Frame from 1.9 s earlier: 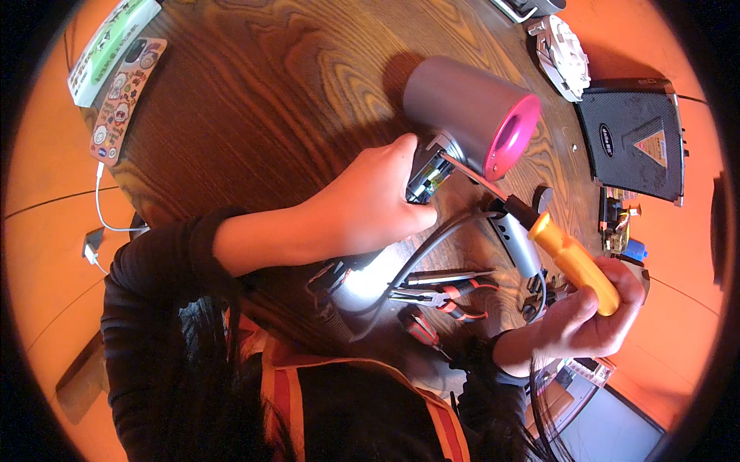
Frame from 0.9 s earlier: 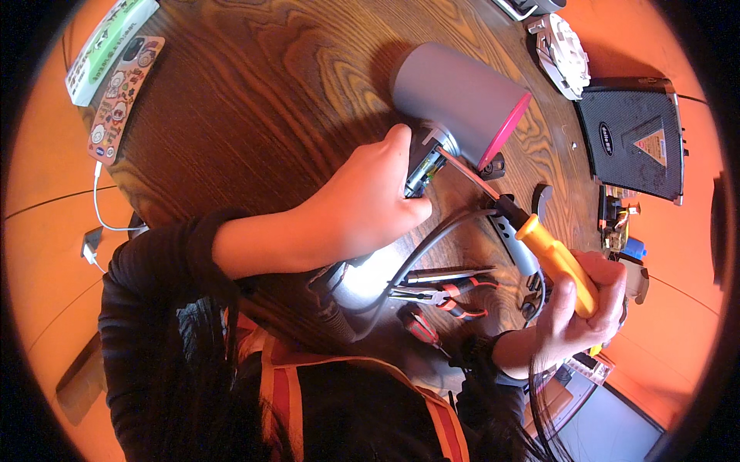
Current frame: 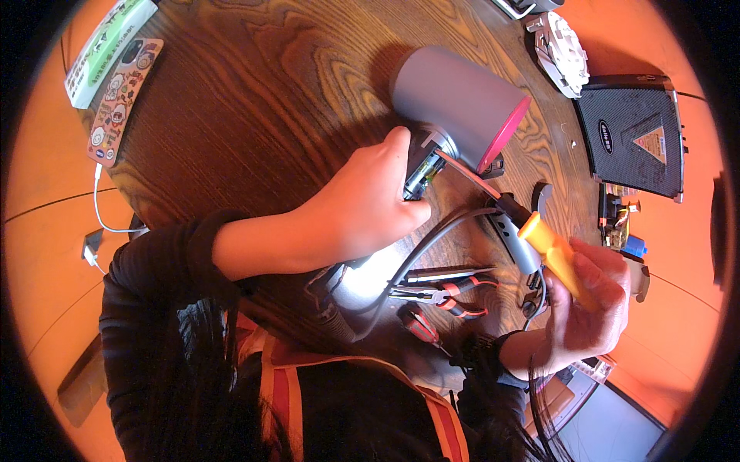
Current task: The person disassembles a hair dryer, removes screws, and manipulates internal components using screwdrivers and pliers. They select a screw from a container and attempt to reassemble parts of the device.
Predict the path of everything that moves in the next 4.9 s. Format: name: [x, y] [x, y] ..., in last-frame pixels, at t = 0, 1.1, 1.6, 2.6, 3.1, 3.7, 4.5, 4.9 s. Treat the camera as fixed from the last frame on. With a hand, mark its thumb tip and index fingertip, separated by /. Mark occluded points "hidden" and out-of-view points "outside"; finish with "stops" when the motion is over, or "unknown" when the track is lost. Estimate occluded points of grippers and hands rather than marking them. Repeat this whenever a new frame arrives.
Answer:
grey and pink hair dryer: [435, 146] [431, 141] [430, 141] [426, 127] [424, 119] [420, 116] [402, 111] [403, 109]
yellow-handled screwdriver: [534, 230] [526, 231] [523, 235] [521, 218] [522, 206] [517, 199] [500, 259] [505, 261]
left hand: [417, 201]/[409, 155] [420, 195]/[401, 162] [417, 195]/[398, 165] [409, 178]/[407, 134] [399, 173]/[403, 128] [399, 169]/[400, 127] [407, 159]/[402, 125] [405, 158]/[398, 126]
right hand: [533, 268]/[580, 249] [525, 261]/[561, 241] [522, 265]/[550, 245] [524, 258]/[550, 226] [520, 248]/[544, 228] [528, 228]/[542, 214] [504, 281]/[517, 266] [490, 282]/[497, 269]

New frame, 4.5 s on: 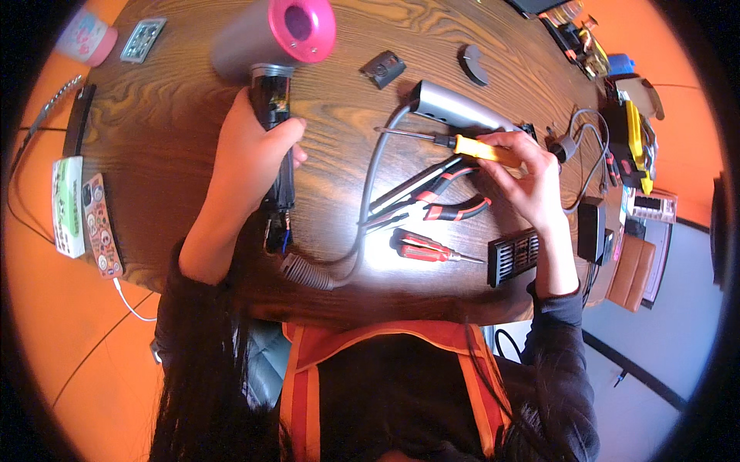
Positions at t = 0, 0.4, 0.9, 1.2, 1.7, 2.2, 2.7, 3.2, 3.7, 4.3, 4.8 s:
grey and pink hair dryer: [272, 90] [271, 88] [285, 83] [293, 81] [310, 88] [309, 89] [312, 89] [293, 83] [298, 84] [306, 92] [305, 92]
slim dark grey precision screwdriver: [414, 181] [414, 181] [424, 132] [413, 30] [369, 28] [359, 27] [346, 38] [331, 63] [307, 86] [324, 110] [300, 106]
small metal screwdriver bit: hidden hidden hidden [311, 76] [284, 87] [282, 81] [279, 86] [282, 84] [288, 88] [307, 95] [303, 96]
left hand: [301, 121]/[284, 99] [299, 121]/[283, 102] [310, 123]/[296, 96] [316, 125]/[302, 94] [329, 139]/[318, 103] [330, 140]/[323, 107] [333, 142]/[323, 112] [301, 136]/[289, 107] [313, 134]/[283, 120] [310, 143]/[282, 126] [311, 141]/[283, 125]
right hand: [488, 163]/[490, 141] [472, 172]/[467, 156] [433, 149]/[436, 98] [414, 46]/outside [391, 43]/outside [385, 42]/outside [382, 56]/outside [412, 72]/[395, 44] [387, 94]/[362, 69] [418, 123]/[361, 96] [399, 127]/[345, 97]

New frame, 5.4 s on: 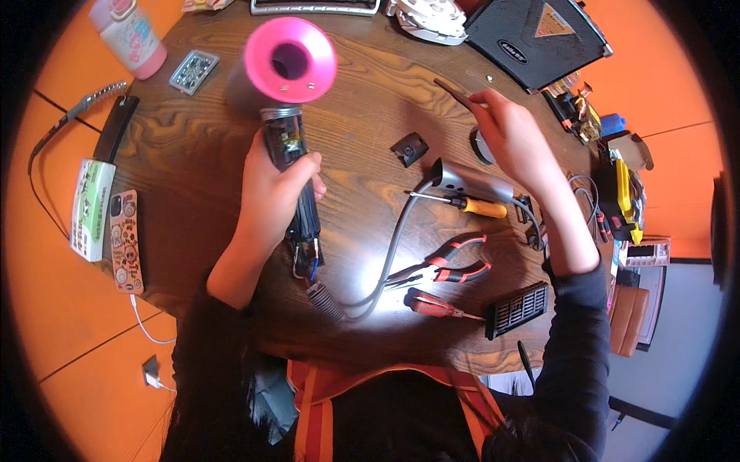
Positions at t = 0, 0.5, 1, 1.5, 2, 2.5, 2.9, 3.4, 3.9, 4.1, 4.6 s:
grey and pink hair dryer: [283, 127] [310, 139] [320, 135] [324, 140] [303, 136] [300, 135] [284, 128] stops
slim dark grey precision screwdriver: [472, 105] [441, 107] [423, 119] [423, 119] [423, 119] [423, 119] [425, 115] [430, 133] [385, 191] [382, 192] [390, 205]
small metal screwdriver bit: hidden hidden hidden hidden [352, 162] [352, 160] [339, 158] [337, 152] stops
left hand: [318, 158]/[302, 140] [344, 175]/[333, 150] [354, 177]/[337, 144] [352, 187]/[333, 139] [342, 170]/[326, 144] [341, 165]/[324, 143] [330, 154]/[311, 139] stops
right hand: [472, 115]/[468, 104] [446, 108]/[456, 104] [416, 169]/[422, 145] [342, 177]/[323, 151] [362, 165]/[358, 154] [367, 171]/[369, 166] [427, 119]/[440, 110] [450, 156]/[451, 148] [414, 210]/[417, 202] [411, 211]/[414, 204] [404, 215]/[408, 210]

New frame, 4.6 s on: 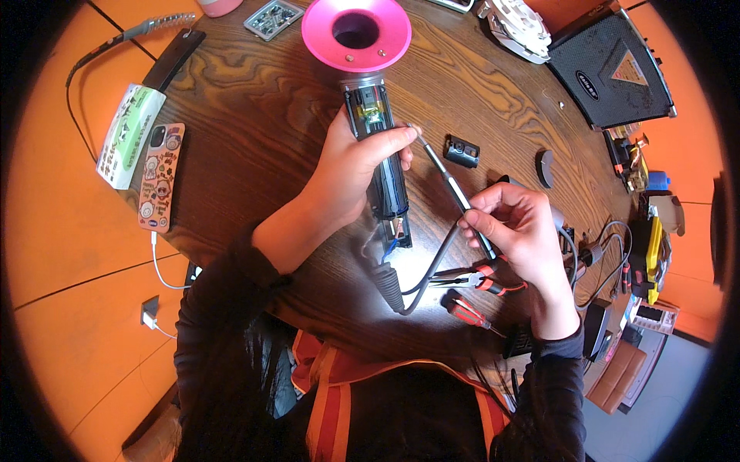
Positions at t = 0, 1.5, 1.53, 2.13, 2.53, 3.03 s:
grey and pink hair dryer: [365, 97] [384, 107] [385, 108] [417, 117] stops
slim dark grey precision screwdriver: [462, 202] [483, 116] stops
black curved button cover: [461, 151] [463, 148] [463, 147] [413, 144] [412, 142] [411, 135]
left hand: [411, 132]/[395, 117] [425, 141]/[400, 121] [426, 141]/[402, 122] [356, 99]/[431, 109] [362, 102]/[432, 117] [390, 109]/[433, 125]
right hand: [468, 216]/[471, 211] [460, 155]/[480, 134] [461, 156]/[480, 132] [441, 180]/[436, 135] [438, 181]/[436, 132] [443, 172]/[427, 137]

